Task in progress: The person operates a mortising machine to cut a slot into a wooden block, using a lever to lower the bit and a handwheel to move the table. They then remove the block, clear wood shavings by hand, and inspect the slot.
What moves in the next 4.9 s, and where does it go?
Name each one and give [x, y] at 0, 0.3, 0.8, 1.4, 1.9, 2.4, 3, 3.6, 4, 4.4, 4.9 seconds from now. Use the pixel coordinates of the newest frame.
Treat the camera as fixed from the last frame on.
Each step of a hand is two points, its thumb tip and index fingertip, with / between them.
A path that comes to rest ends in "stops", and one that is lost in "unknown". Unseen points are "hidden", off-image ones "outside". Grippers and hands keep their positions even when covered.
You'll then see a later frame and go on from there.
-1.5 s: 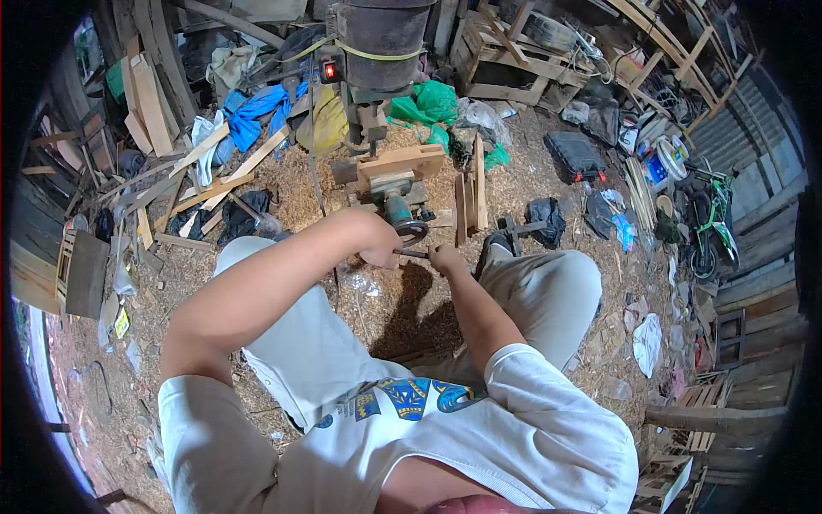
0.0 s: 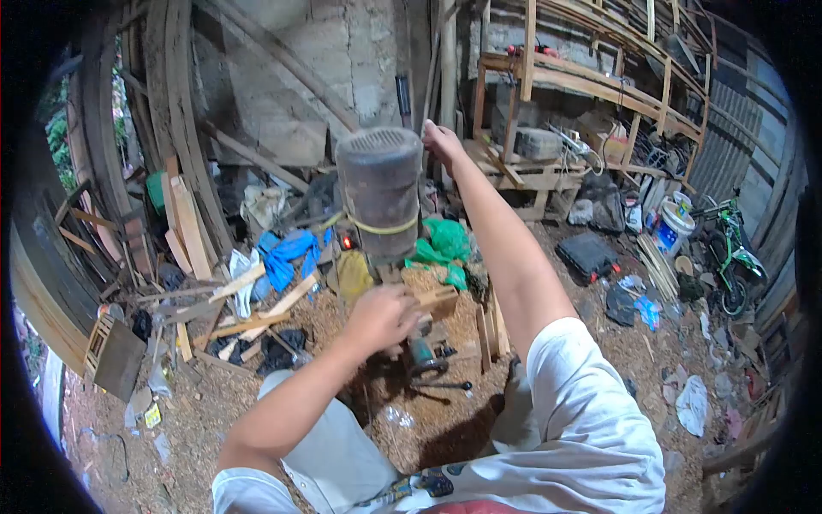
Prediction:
long green feed lever with black grip: [403, 109] [406, 110] [420, 122] [457, 198] [477, 272] [451, 278] [412, 267] [448, 325] [445, 322] [443, 321] [453, 282]
left hand: [417, 317]/[410, 305] [411, 305]/[406, 296] [418, 314]/[410, 306] [410, 326]/[408, 318] [398, 331]/[397, 323] [395, 380]/[397, 371] [339, 401]/[359, 384] [318, 422]/[335, 398] [335, 405]/[347, 392] [357, 408]/[366, 392] [395, 415]/[396, 399]
right hand: [422, 122]/[420, 135] [416, 71]/[395, 91] [419, 66]/[411, 94] [468, 140]/[462, 166] [516, 307]/[494, 310] [457, 238]/[477, 317] [418, 320]/[429, 331] [434, 392]/[435, 386] [433, 399]/[443, 391] [434, 405]/[445, 392] [448, 310]/[453, 334]

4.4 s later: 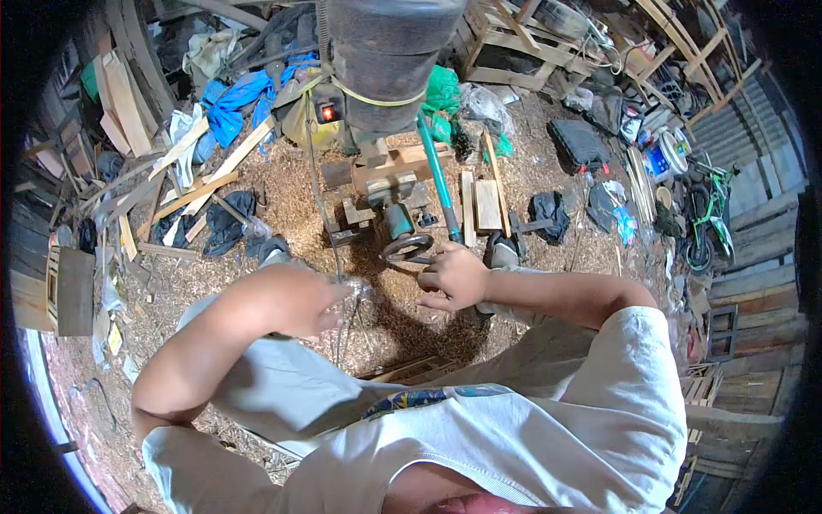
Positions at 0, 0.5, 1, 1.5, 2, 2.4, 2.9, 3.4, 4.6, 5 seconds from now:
long green feed lever with black grip: [441, 190] [509, 154] [482, 4] [437, 2] hidden hidden hidden hidden outside outside
left hand: [333, 324]/[341, 295] [382, 328]/[380, 299] [423, 305]/[424, 272] [421, 305]/[420, 277] [411, 321]/[409, 292] [404, 318]/[402, 290] [396, 315]/[392, 290] [388, 316]/[382, 292] [428, 228]/[445, 186] [444, 212]/[433, 188]
right hand: [423, 302]/[435, 285] [522, 215]/[503, 243] [539, 31]/outside [469, 26]/[450, 1] [453, 135]/[460, 135] [429, 262]/[439, 263] [429, 269]/[442, 271] [423, 268]/[439, 270] [463, 31]/[459, 37] unknown

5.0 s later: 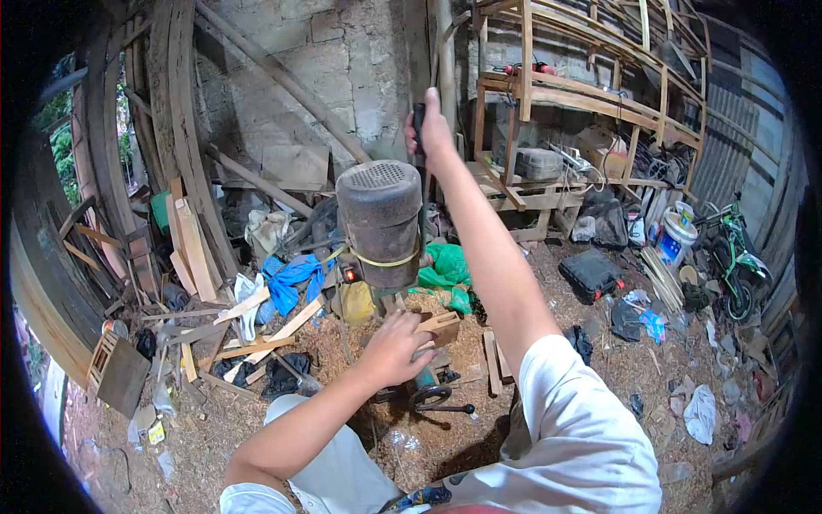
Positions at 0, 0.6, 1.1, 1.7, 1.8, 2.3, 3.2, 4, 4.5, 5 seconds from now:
long green feed lever with black grip: [420, 148] [451, 230] [469, 297] [431, 293] [431, 295] [425, 312] [440, 338] [456, 318] [443, 215] [424, 205]
left hand: [432, 356]/[424, 342] [430, 378]/[425, 369] [396, 399]/[399, 388] [369, 393]/[380, 383] [357, 381]/[370, 369] [335, 415]/[354, 405] [351, 405]/[361, 393] [397, 404]/[398, 385] [421, 405]/[421, 386] [430, 413]/[431, 394]
right hand: [431, 89]/[410, 122] [465, 174]/[457, 205] [504, 325]/[497, 335] [415, 307]/[455, 343] [421, 319]/[449, 343] [433, 383]/[418, 359] [429, 414]/[415, 386] [436, 364]/[437, 370] [486, 199]/[453, 180] [426, 231]/[434, 201]

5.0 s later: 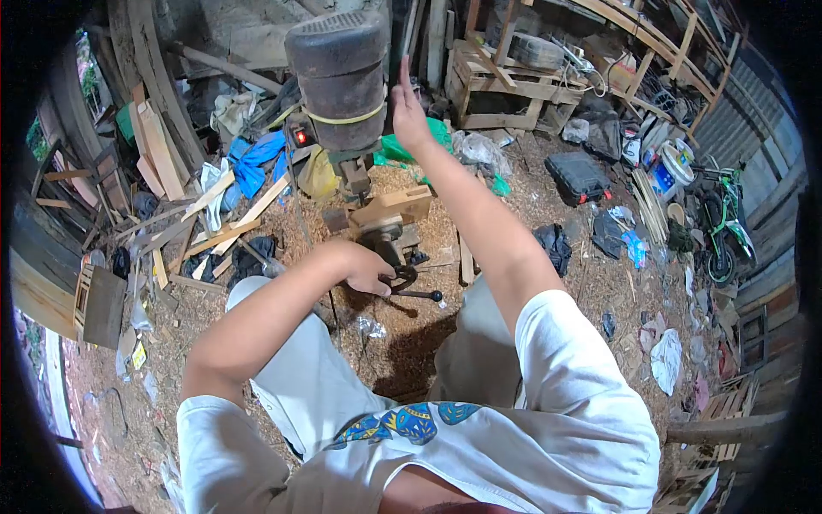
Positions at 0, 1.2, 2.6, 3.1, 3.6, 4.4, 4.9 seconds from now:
long green feed lever with black grip: [394, 58] hidden hidden outside outside [405, 45] [415, 52]
left hand: [389, 299]/[392, 277] [375, 319]/[363, 306] [360, 290]/[363, 272] [364, 269]/[365, 254] [362, 258]/[359, 249] [358, 263]/[367, 248] [359, 244]/[372, 229]
right hand: [394, 85]/[406, 53] [416, 277]/[422, 296] [421, 276]/[441, 284] [404, 10]/[403, 24] outside outside outside/[424, 9]

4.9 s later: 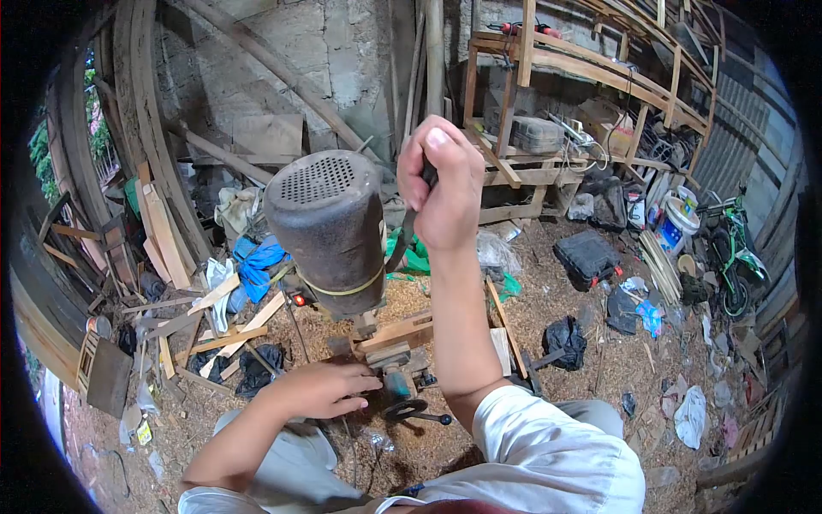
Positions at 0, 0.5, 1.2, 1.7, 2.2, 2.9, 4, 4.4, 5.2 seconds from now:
long green feed lever with black grip: [410, 221] [415, 254] [406, 315] [363, 317] [374, 333] [418, 362] [438, 406] [409, 238] hidden
left hand: [366, 407]/[379, 387] [357, 404]/[370, 386] [356, 428]/[369, 408] [345, 418]/[371, 381] [410, 362]/[418, 330] [405, 382]/[420, 360] [409, 386]/[425, 339] [403, 412]/[415, 387] [387, 452]/[396, 423]
right hand: [433, 130]/[417, 166] [486, 302]/[453, 304] [488, 396]/[470, 389] [374, 362]/[421, 392] [405, 419]/[433, 417] [410, 432]/[427, 428] [427, 384]/[441, 414] [458, 232]/[429, 175] [426, 262]/[422, 252]

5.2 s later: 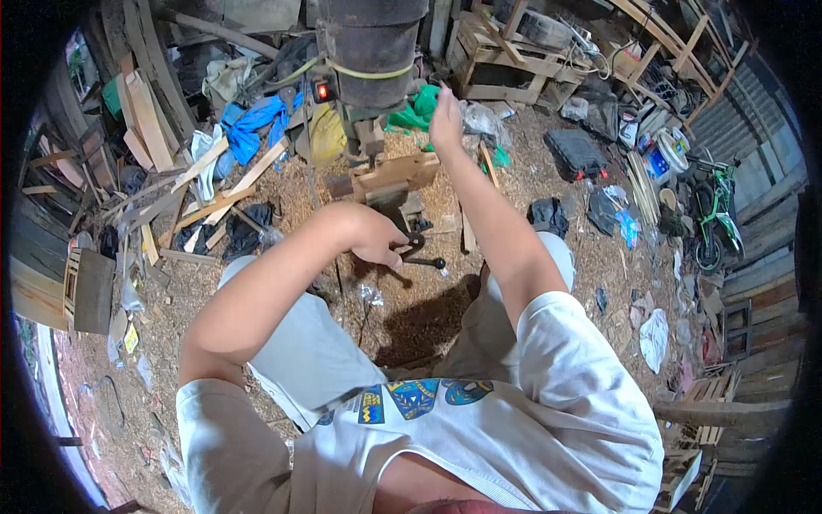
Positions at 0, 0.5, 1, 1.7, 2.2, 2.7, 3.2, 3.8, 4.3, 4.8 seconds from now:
long green feed lever with black grip: hidden hidden hidden hidden hidden hidden outside outside [442, 6] [452, 16]
left hand: [400, 267]/[405, 242] [383, 282]/[376, 261] [392, 292]/[384, 269] [386, 290]/[376, 271] [382, 287]/[372, 270] [384, 235]/[385, 213] [398, 151]/[388, 149] [401, 137]/[392, 139] [391, 137]/[385, 139] [403, 147]/[396, 148]
right hand: [443, 92]/[437, 88] [430, 235]/[426, 259] [423, 256]/[423, 267] [418, 261]/[421, 268] [418, 256]/[418, 267] [437, 237]/[443, 251] [430, 1]/[427, 13] outside outside outside

